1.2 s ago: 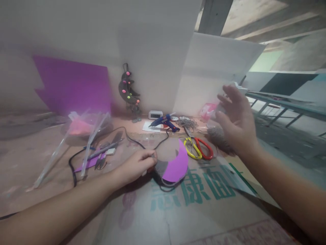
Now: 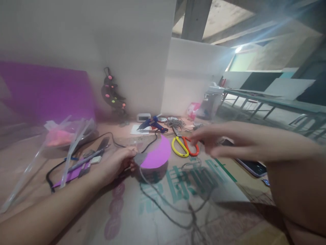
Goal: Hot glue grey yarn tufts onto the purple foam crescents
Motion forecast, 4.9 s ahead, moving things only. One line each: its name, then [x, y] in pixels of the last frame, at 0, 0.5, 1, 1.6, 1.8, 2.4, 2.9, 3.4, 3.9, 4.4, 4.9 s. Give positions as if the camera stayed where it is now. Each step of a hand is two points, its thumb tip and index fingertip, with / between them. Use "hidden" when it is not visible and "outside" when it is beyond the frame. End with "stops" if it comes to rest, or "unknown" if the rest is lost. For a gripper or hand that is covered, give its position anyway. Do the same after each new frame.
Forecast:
purple foam crescent with grey yarn tip: [158, 156] [160, 158] [160, 159] [161, 161] [161, 161] [160, 161] [161, 162] [161, 158] [161, 151] [160, 149] [161, 148]
ball of grey yarn: [198, 130] [197, 126] [202, 129] [195, 126] [194, 126] [191, 124] [180, 126] stops
left hand: [138, 154]/[135, 158] [140, 155]/[136, 162] [140, 156]/[136, 163] [140, 158]/[136, 163] [140, 158]/[136, 164] [140, 158]/[136, 165] [141, 158]/[137, 164] [141, 157]/[136, 163] [143, 155]/[137, 166] [143, 151]/[139, 160] [144, 151]/[140, 161]
right hand: [208, 144]/[193, 136] [198, 131]/[199, 121] [207, 121]/[208, 123] [201, 133]/[199, 121] [200, 131]/[199, 122] [196, 130]/[197, 127] [202, 106]/[204, 109] [202, 111]/[201, 107] [165, 144]/[168, 149] [164, 145]/[166, 147] [173, 132]/[172, 144]

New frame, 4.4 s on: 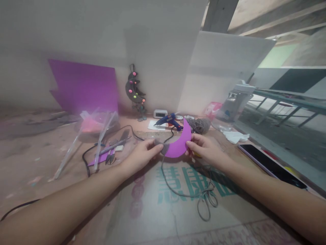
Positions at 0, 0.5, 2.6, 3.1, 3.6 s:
purple foam crescent with grey yarn tip: [179, 146] [181, 146] [184, 147] [177, 139] [172, 131]
blue hot glue gun: [169, 120] [169, 120] [168, 121] [186, 110] [203, 147]
left hand: [163, 146]/[158, 154] [164, 146]/[159, 155] [164, 151]/[165, 154] [162, 143]/[160, 147] [161, 142]/[159, 146]
right hand: [184, 142]/[185, 145] [194, 130]/[191, 143] [169, 126]/[169, 124] [183, 119]/[181, 120] [192, 153]/[192, 152]

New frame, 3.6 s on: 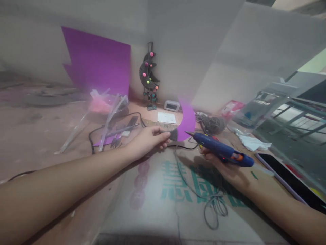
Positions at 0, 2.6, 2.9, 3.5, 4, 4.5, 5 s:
purple foam crescent with grey yarn tip: [187, 125] [186, 133] stops
blue hot glue gun: [220, 149] [206, 157] [206, 157] [207, 157] [207, 156] stops
right hand: [207, 153]/[206, 152] [195, 160]/[200, 163] [196, 160]/[200, 162] [196, 159]/[201, 161] [196, 158]/[201, 161] [196, 158]/[203, 161] [199, 156]/[205, 162]

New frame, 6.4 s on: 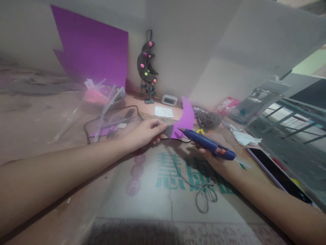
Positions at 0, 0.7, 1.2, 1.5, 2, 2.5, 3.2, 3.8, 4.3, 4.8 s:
purple foam crescent with grey yarn tip: [186, 123] [182, 123] [183, 124] [183, 122] [183, 122] [186, 123] [192, 146] [195, 146] [183, 119] [176, 109]
blue hot glue gun: [209, 144] [202, 148] [202, 148] [202, 147] [202, 145] [212, 142] [218, 123] [182, 100] [179, 106] [179, 106]
left hand: [168, 126]/[163, 133] [167, 124]/[162, 133] [167, 125]/[162, 132] [168, 124]/[163, 132] [168, 125]/[162, 132] [169, 126]/[163, 132] [173, 139]/[167, 144] [173, 141]/[169, 144] [166, 124]/[163, 130] [168, 124]/[165, 125]
right hand: [198, 146]/[198, 146] [193, 151]/[198, 153] [192, 151]/[200, 155] [192, 151]/[200, 155] [193, 149]/[200, 154] [200, 146]/[199, 146] [213, 129]/[206, 141] [180, 107]/[183, 110] unknown

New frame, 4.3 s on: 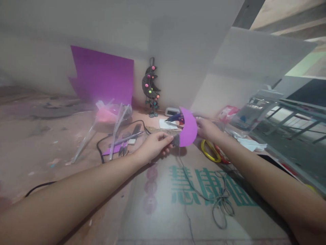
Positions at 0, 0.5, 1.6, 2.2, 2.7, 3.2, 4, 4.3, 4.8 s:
purple foam crescent with grey yarn tip: [189, 131] [182, 123] [197, 147] [191, 162] [198, 164] [198, 162] [200, 161] [201, 164] [202, 168]
left hand: [174, 137]/[171, 143] [176, 138]/[173, 138] [178, 151]/[176, 149] [177, 155]/[177, 153] [178, 154]/[175, 153] [178, 153]/[174, 153] [179, 149]/[176, 151] [181, 150]/[176, 151] [183, 152]/[175, 155]

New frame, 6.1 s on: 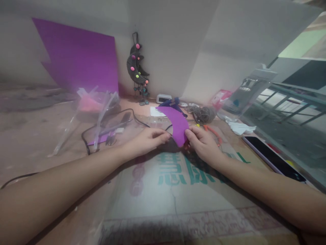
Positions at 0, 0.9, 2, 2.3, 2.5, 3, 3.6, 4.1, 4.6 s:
purple foam crescent with grey yarn tip: [179, 125] [175, 125] [176, 123] [180, 119] [180, 121] [184, 126] [191, 127] [189, 126] [188, 131]
left hand: [171, 137]/[171, 142] [169, 134]/[166, 141] [166, 133]/[167, 135] [169, 136]/[165, 141] [171, 142]/[166, 146] [172, 148]/[166, 150] [171, 137]/[166, 141] [169, 135]/[166, 140] [167, 129]/[166, 134]
right hand: [184, 130]/[184, 141] [176, 140]/[174, 147] [177, 137]/[174, 144] [180, 133]/[177, 141] [177, 138]/[176, 142] [176, 141]/[178, 142] [180, 136]/[180, 141] [182, 132]/[181, 138] [183, 133]/[180, 140]

